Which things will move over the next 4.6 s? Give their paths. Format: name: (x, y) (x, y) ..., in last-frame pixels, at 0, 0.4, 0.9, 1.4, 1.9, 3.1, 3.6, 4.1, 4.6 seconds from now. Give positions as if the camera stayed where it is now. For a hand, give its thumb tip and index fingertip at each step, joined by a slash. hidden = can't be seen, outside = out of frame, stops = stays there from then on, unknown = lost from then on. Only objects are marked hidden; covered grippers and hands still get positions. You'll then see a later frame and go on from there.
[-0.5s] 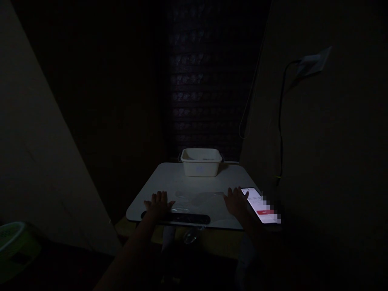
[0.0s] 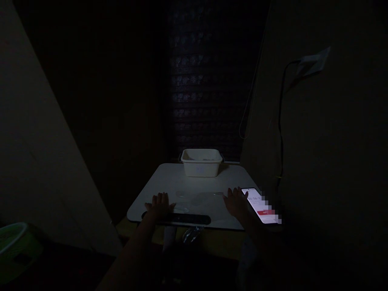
right hand: (225, 197)/(230, 190) (222, 196)/(226, 189) (223, 193)/(224, 188) (219, 204)/(220, 194) unknown

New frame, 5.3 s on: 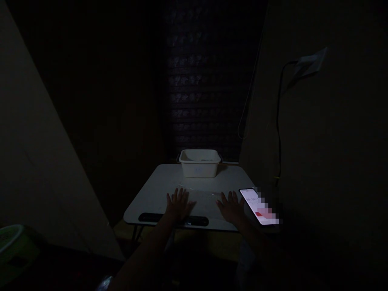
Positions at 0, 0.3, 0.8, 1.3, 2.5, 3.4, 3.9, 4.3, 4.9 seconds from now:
right hand: (218, 202)/(222, 194) (218, 202)/(222, 194) (219, 203)/(222, 193) (218, 203)/(222, 194) (218, 203)/(223, 194) (218, 203)/(222, 194) (218, 203)/(222, 194) (219, 202)/(227, 194) (220, 198)/(231, 192)

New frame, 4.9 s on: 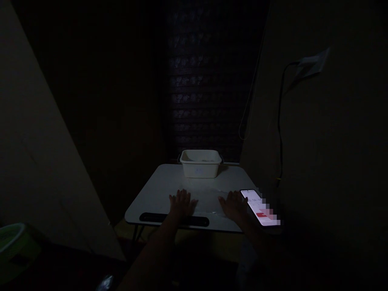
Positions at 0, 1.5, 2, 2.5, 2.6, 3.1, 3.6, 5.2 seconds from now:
left hand: (193, 204)/(190, 194) (178, 203)/(176, 195) (192, 202)/(189, 192) (190, 203)/(187, 193) (186, 202)/(183, 193) (179, 201)/(175, 193) (197, 203)/(193, 194) (182, 202)/(181, 194)
right hand: (220, 198)/(231, 192) (215, 205)/(220, 195) unknown

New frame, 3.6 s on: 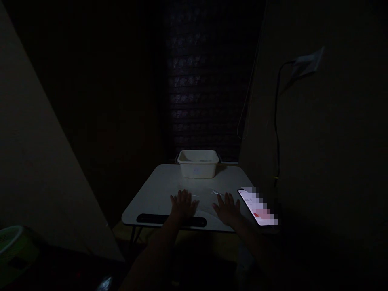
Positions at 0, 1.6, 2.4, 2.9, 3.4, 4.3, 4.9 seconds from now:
left hand: (195, 204)/(191, 194) (180, 202)/(178, 194) (183, 204)/(180, 195) (179, 204)/(177, 194) unknown

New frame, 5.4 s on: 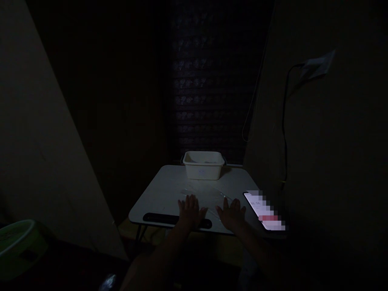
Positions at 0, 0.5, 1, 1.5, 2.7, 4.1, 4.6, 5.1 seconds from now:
left hand: (203, 210)/(197, 200) (184, 212)/(182, 200) (184, 206)/(183, 198) (199, 209)/(195, 199) (204, 208)/(197, 198) (202, 210)/(196, 200) (190, 211)/(188, 200) (184, 209)/(183, 199)

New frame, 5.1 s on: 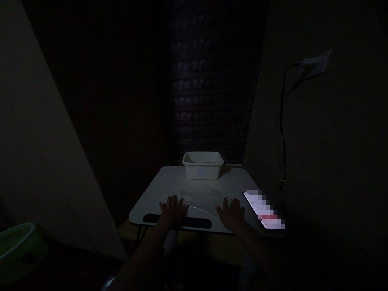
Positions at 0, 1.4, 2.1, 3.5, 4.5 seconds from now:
left hand: (184, 209)/(182, 199) (180, 210)/(178, 200) (201, 210)/(195, 200) (183, 206)/(177, 198) (188, 211)/(185, 201)

